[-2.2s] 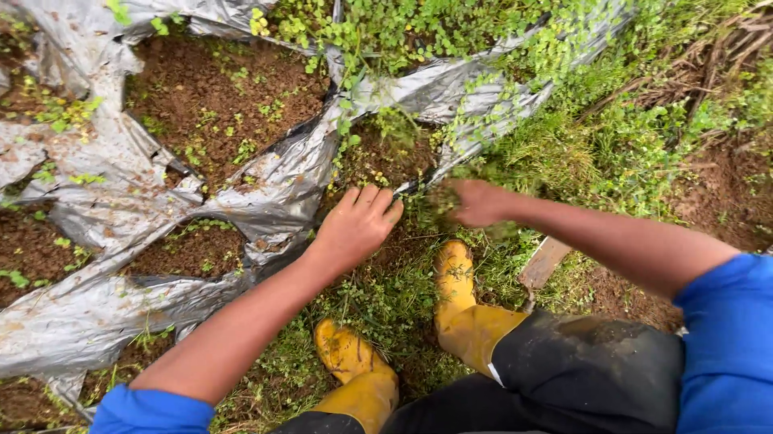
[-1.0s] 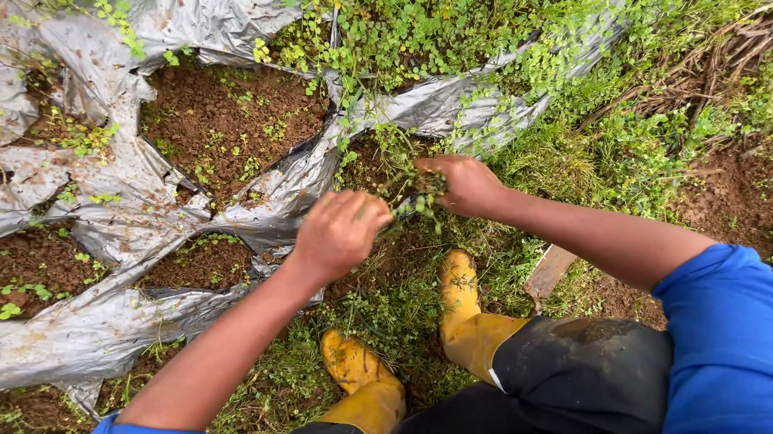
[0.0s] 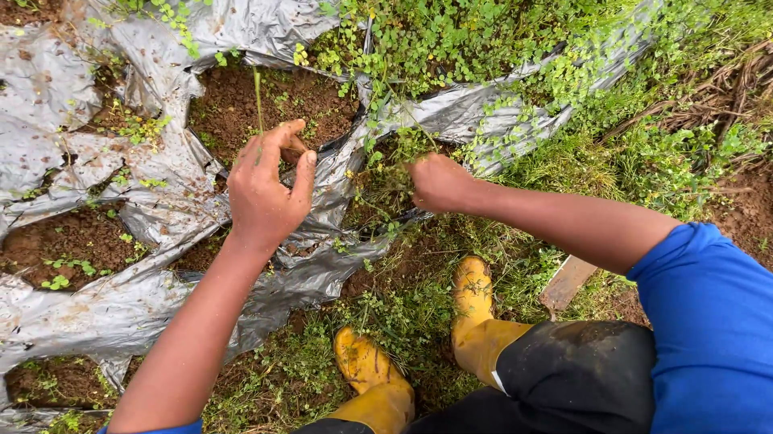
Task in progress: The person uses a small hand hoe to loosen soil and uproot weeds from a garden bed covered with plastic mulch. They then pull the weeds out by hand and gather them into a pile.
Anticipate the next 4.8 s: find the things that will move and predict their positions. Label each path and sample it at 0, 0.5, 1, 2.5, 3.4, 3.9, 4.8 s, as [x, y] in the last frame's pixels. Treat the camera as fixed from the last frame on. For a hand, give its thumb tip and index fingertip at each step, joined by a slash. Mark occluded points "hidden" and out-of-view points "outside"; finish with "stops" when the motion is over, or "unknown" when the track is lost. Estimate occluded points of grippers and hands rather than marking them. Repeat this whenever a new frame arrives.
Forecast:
bunch of green weeds: [399, 181] [376, 182] [400, 177] [402, 74] [402, 73] [410, 68] [382, 62]
left hand: [306, 150]/[303, 122] [304, 150]/[301, 129] [330, 173]/[313, 139] [322, 166]/[306, 139] stops
right hand: [424, 190]/[424, 191] [359, 204]/[378, 159] [412, 180]/[407, 175] [399, 100]/[409, 13] [415, 80]/[398, 73] [412, 63]/[412, 70] [399, 94]/[383, 50]

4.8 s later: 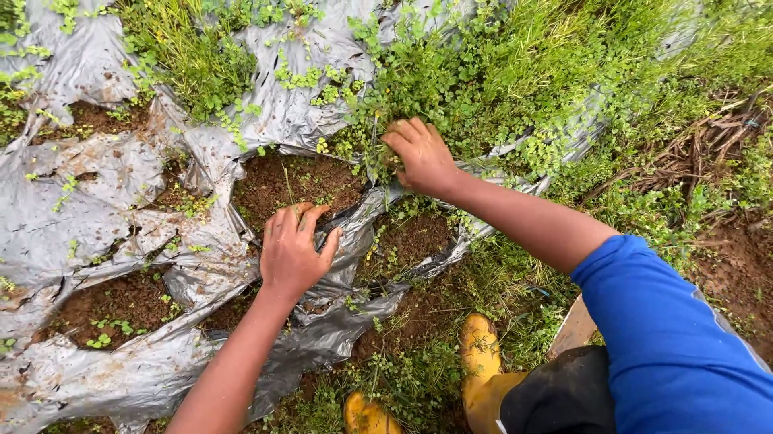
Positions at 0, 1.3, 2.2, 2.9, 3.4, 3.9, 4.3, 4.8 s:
bunch of green weeds: [386, 147] [408, 84] [434, 43] [537, 35] [440, 78] [435, 89] [393, 92] [432, 80]
right hand: [400, 170]/[386, 138] [412, 105]/[409, 101] [431, 48]/[432, 34] [548, 17]/outside [441, 111]/[452, 88] [447, 113]/[453, 99] [409, 123]/[405, 118] [428, 95]/[427, 80]

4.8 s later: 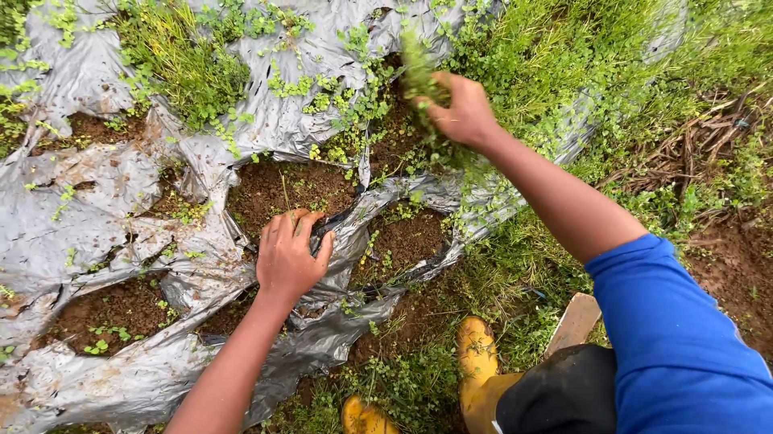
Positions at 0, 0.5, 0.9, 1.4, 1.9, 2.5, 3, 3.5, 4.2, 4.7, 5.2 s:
bunch of green weeds: [423, 87] [392, 90] [371, 79] [403, 73] [373, 66] [414, 64] [374, 110] [377, 115] stops
right hand: [419, 102]/[418, 87] [405, 109]/[399, 111] [380, 106]/[380, 87] [395, 79]/[390, 58] [374, 97]/[388, 69] [406, 81]/[429, 58] [388, 143]/[388, 110] [392, 144]/[394, 117] [394, 146]/[396, 122] stops

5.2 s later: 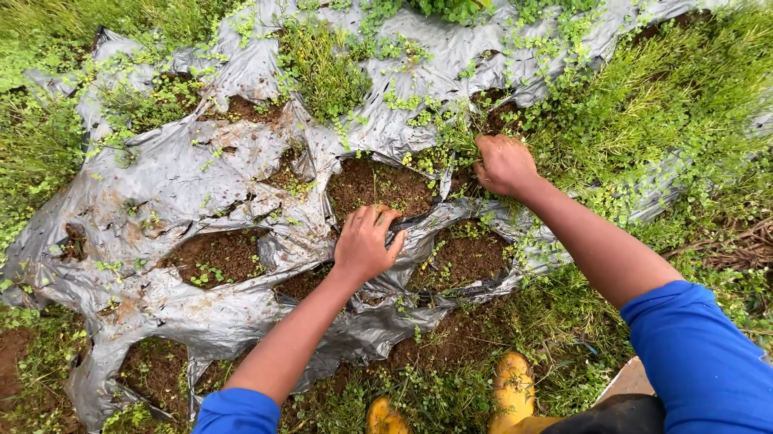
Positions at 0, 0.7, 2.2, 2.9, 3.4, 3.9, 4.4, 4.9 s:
bunch of green weeds: [461, 140] [471, 133] [477, 113] [456, 159] [493, 106] [501, 96] [530, 106] [479, 111]
right hand: [477, 166]/[479, 149] [481, 158]/[484, 147] [472, 140]/[480, 124] [463, 174]/[467, 166] [478, 126]/[497, 96] [507, 109]/[508, 101] [516, 116]/[523, 118] [472, 136]/[476, 130]

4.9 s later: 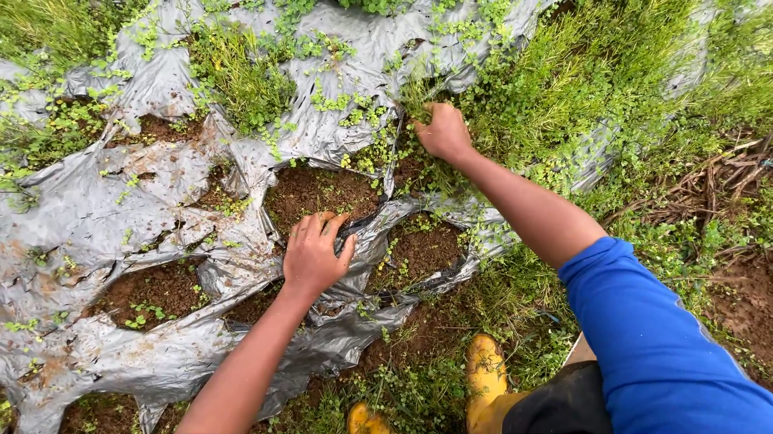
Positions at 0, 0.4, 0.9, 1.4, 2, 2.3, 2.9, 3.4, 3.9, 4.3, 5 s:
bunch of green weeds: [418, 102] [478, 85] [439, 69] [441, 69] [431, 73] [436, 71] [448, 71] [446, 70] [385, 118] [391, 120] [425, 104]
right hand: [414, 129]/[418, 122] [470, 84]/[493, 68] [430, 91]/[450, 75] [438, 92]/[454, 74] [436, 96]/[448, 87] [434, 91]/[449, 75] [444, 82]/[466, 68] [440, 70]/[455, 58] [396, 145]/[400, 119] [405, 142]/[406, 121] [424, 109]/[421, 112]

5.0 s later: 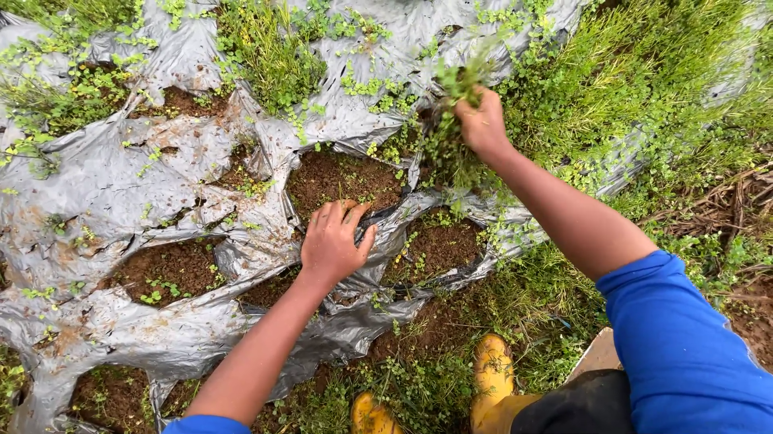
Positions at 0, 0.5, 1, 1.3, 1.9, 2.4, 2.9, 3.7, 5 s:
bunch of green weeds: [457, 96] [412, 122] [456, 103] [411, 128] [411, 136] [397, 138] [417, 127] [376, 151] [439, 94]
right hand: [455, 101]/[451, 104] [422, 140]/[423, 129] [454, 114]/[449, 111] [415, 158]/[429, 140] [418, 152]/[422, 156] [408, 159]/[410, 155] [420, 141]/[424, 151] [398, 161]/[396, 159] [430, 103]/[443, 99]

